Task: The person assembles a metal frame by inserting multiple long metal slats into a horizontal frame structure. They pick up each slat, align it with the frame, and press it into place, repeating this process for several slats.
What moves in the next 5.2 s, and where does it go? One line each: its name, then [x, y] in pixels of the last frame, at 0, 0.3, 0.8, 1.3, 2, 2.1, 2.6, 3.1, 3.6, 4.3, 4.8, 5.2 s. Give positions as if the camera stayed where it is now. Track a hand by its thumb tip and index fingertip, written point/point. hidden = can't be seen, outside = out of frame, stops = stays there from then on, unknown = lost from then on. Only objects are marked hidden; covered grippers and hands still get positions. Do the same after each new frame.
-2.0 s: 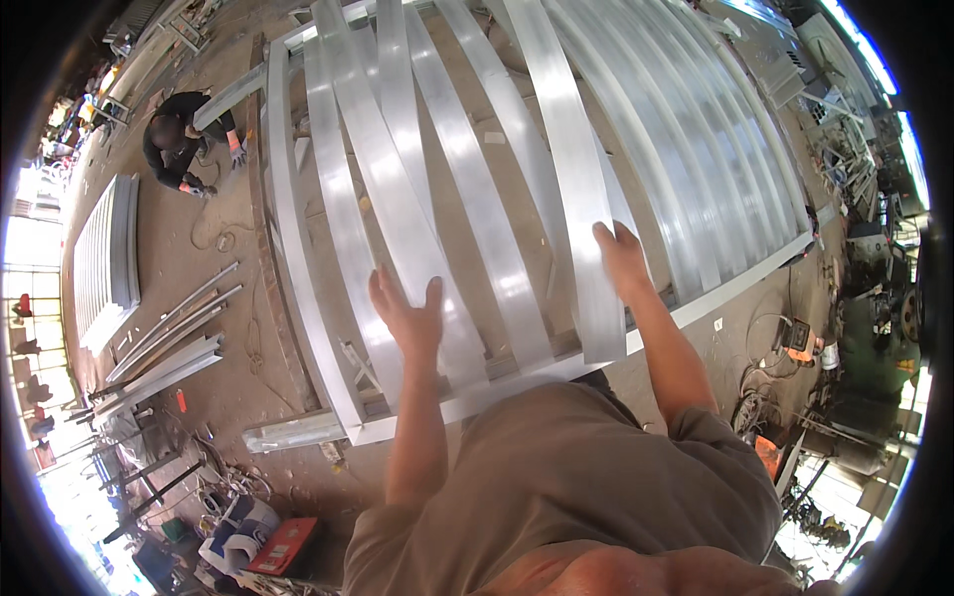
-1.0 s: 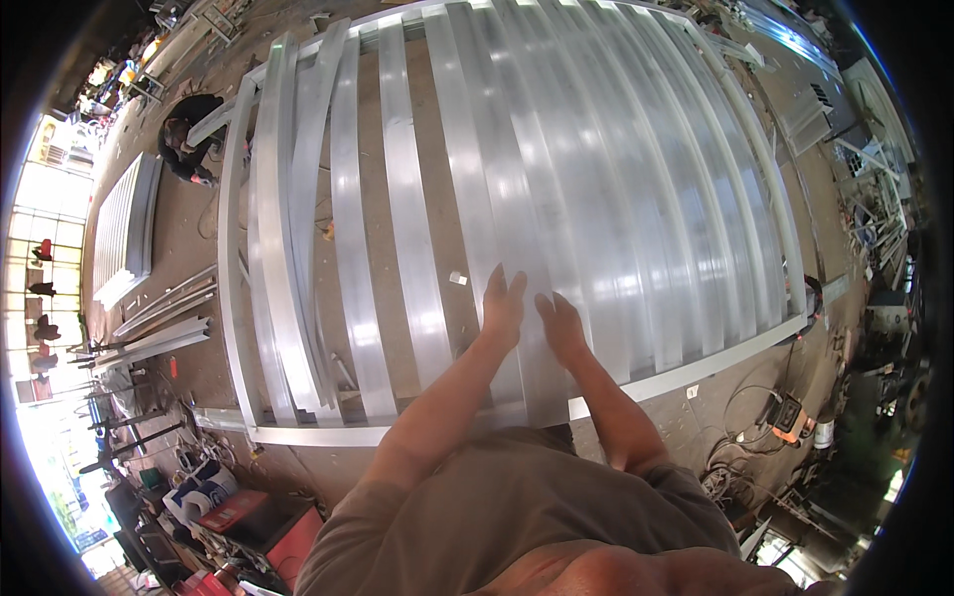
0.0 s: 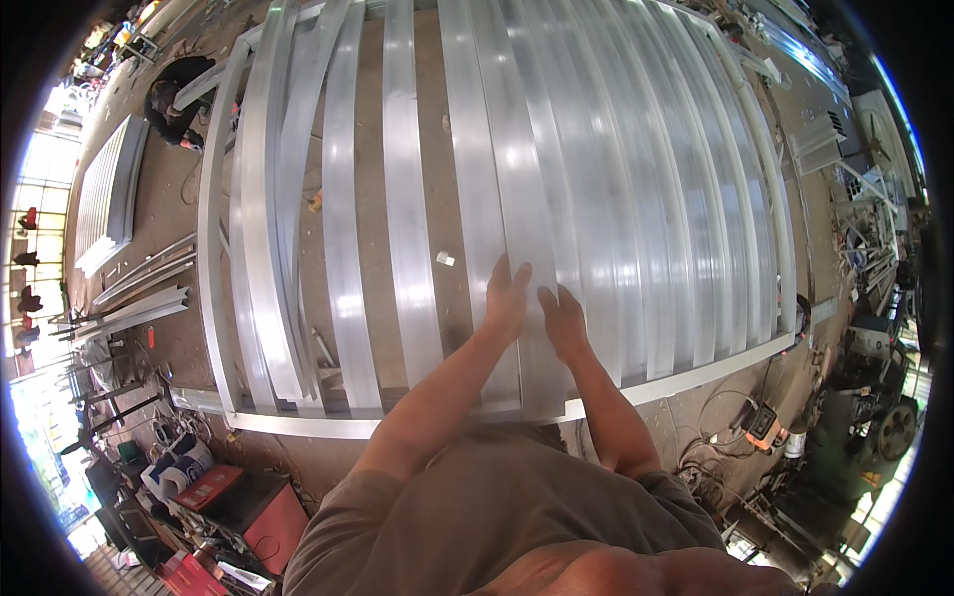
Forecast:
long aluminium slat: [516, 152] [518, 151] [522, 151] [527, 172] [529, 322] [529, 323] [526, 325] [524, 325] [522, 322] [477, 224] stops
long aluminium slat: hidden hidden hidden hidden hidden hidden hidden hidden hidden [255, 243] [257, 226] [341, 209]
left hand: [528, 263]/[508, 254] [529, 265]/[509, 255] [527, 267]/[512, 255] [522, 329]/[504, 304] [521, 324]/[503, 291] [521, 324]/[503, 290] [518, 322]/[501, 289] [515, 320]/[498, 287] [512, 314]/[492, 282] [299, 324]/[248, 313] [302, 315]/[263, 299] [376, 322]/[362, 316]
right hand: [543, 290]/[549, 285] [545, 292]/[547, 287] [544, 292]/[547, 286] [541, 289]/[542, 288] [546, 355]/[556, 328] [545, 355]/[555, 328] [541, 352]/[552, 324] [538, 350]/[551, 324] [535, 344]/[544, 316] [512, 350]/[517, 328] [317, 376]/[331, 348] [391, 374]/[411, 343]

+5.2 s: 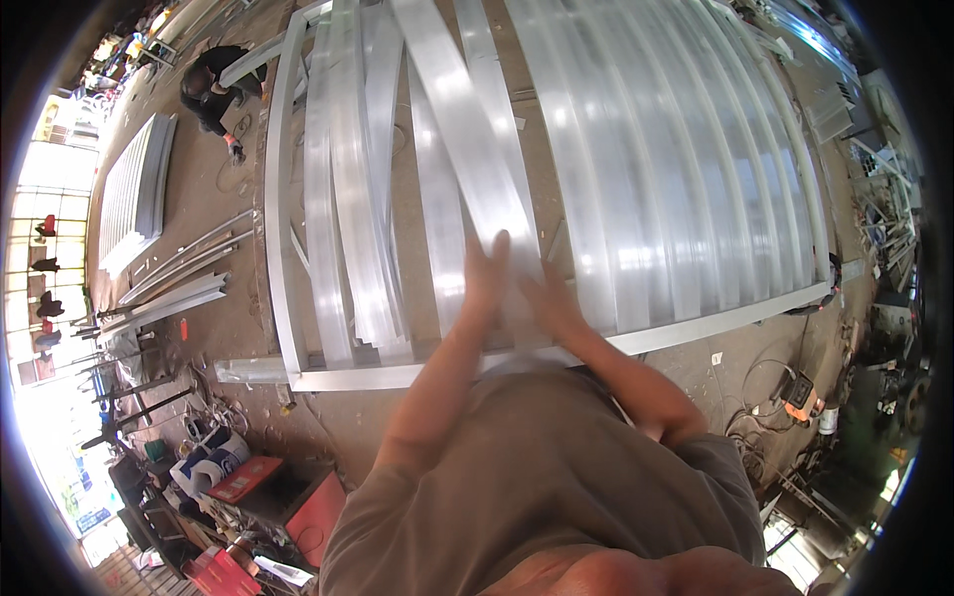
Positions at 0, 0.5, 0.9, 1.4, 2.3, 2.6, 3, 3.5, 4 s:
long aluminium slat: [470, 127] [541, 144] [546, 143] [542, 141] [540, 141] [541, 141] [541, 141] [542, 144] [555, 256]
left hand: [503, 232]/[476, 237] [562, 251]/[540, 255] [567, 246]/[545, 250] [565, 246]/[535, 249] [560, 246]/[541, 249] [558, 248]/[540, 249] [559, 247]/[541, 250] [561, 249]/[538, 252] [545, 273]/[526, 248]
right hand: [517, 283]/[530, 258] [568, 305]/[581, 290] stops

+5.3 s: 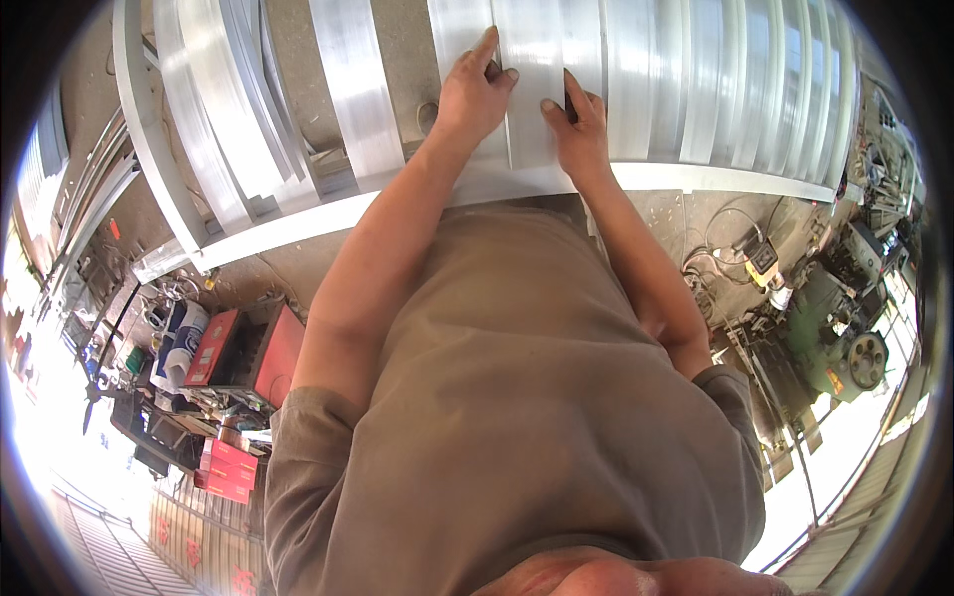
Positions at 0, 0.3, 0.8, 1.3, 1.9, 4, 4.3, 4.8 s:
long aluminium slat: [529, 72] [526, 72] [524, 76] [521, 78] [515, 77] [515, 71] [510, 60] outside
left hand: [513, 75]/[489, 34] [511, 80]/[487, 38] [513, 77]/[485, 36] [508, 72]/[486, 30] [508, 74]/[485, 33] [525, 87]/[494, 32] [516, 84]/[487, 30] [534, 111]/[510, 50]
right hand: [546, 104]/[565, 75] [541, 110]/[562, 80] [540, 111]/[561, 79] [541, 106]/[557, 71] [540, 110]/[558, 73] [562, 131]/[565, 92] [562, 120]/[568, 79] [574, 149]/[581, 108]

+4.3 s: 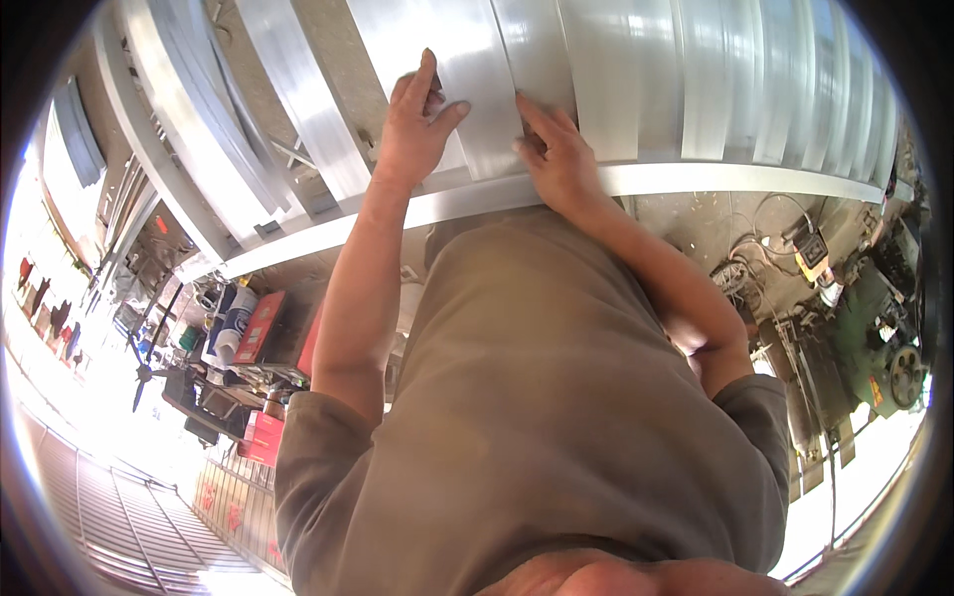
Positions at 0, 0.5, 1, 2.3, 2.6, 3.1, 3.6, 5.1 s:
long aluminium slat: [477, 77] outside stops
long aluminium slat: hidden hidden [148, 56] [129, 69] [117, 76] [140, 29] outside outside
long aluminium slat: hidden hidden [134, 89] [127, 93] [137, 81] [132, 79] [146, 62] [150, 61]
left hand: [466, 115]/[428, 60] [486, 143]/[450, 82] [246, 196]/[211, 186] [238, 211]/[187, 189] [218, 196]/[194, 179] [192, 186]/[180, 173] [216, 177]/[198, 161] [325, 145]/[301, 106]
right hand: [522, 146]/[524, 100] [537, 177]/[541, 131] [442, 148]/[445, 101] [227, 123]/[252, 110] [211, 152]/[229, 136] [207, 93]/[228, 75] [283, 70]/[313, 39] [317, 51]/[349, 23]

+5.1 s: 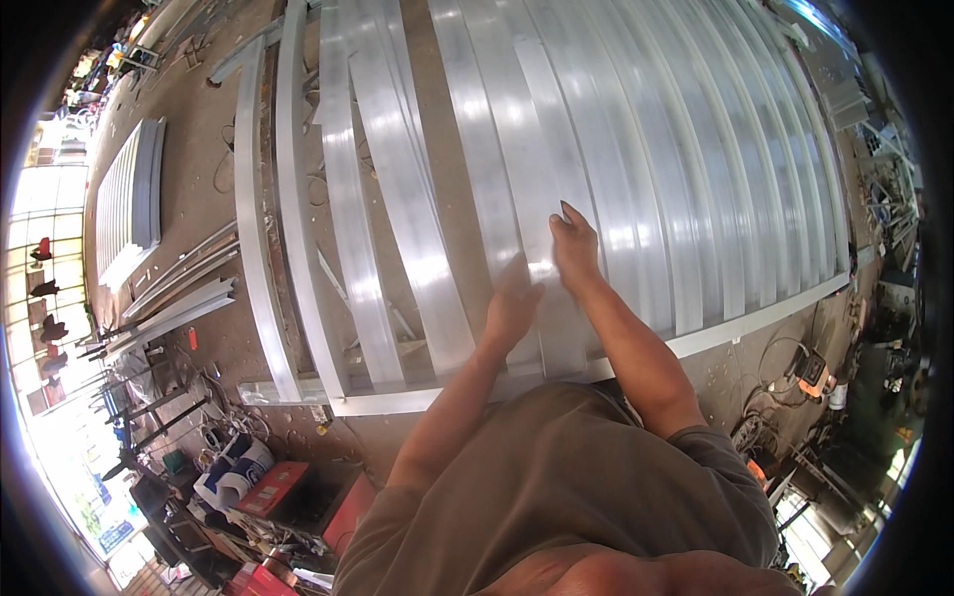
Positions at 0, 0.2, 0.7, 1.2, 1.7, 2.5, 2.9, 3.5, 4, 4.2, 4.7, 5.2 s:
long aluminium slat: [522, 134] [522, 135] [523, 136] [522, 136] [525, 189] [543, 286] [541, 285] [542, 287] [541, 289] [543, 288] [544, 282] [541, 280]
right hand: [553, 219]/[561, 208] [552, 218]/[562, 208] [551, 221]/[561, 210] [550, 219]/[560, 208] [543, 222]/[558, 204] [562, 315]/[572, 291] [564, 308]/[569, 287] stops

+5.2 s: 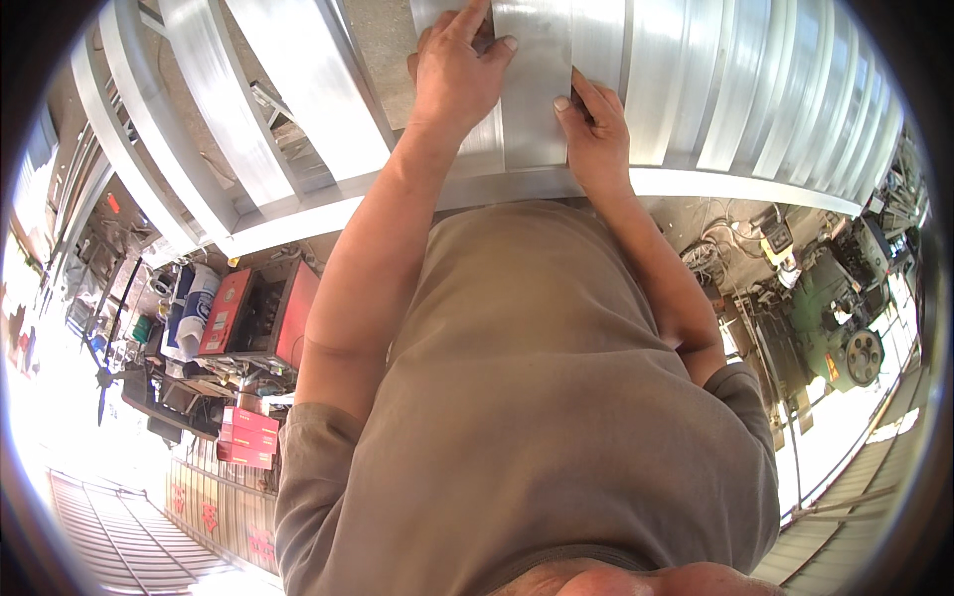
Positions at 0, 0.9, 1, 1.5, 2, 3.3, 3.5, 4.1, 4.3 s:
long aluminium slat: [306, 77] outside outside outside outside outside outside outside outside
left hand: [507, 47]/outside [347, 104]/[281, 93] [339, 105]/[281, 94] [379, 80]/[369, 69] [389, 77]/[374, 57] [397, 74]/[379, 54] [398, 72]/[384, 55] [390, 70]/[365, 62] [378, 72]/[361, 57]
right hand: [561, 105]/[569, 73] [373, 105]/[391, 69] [351, 84]/[384, 57] [414, 98]/[447, 79] [432, 96]/[460, 78] [434, 92]/[462, 72] [432, 93]/[462, 73] [419, 92]/[449, 72] [414, 94]/[440, 77]

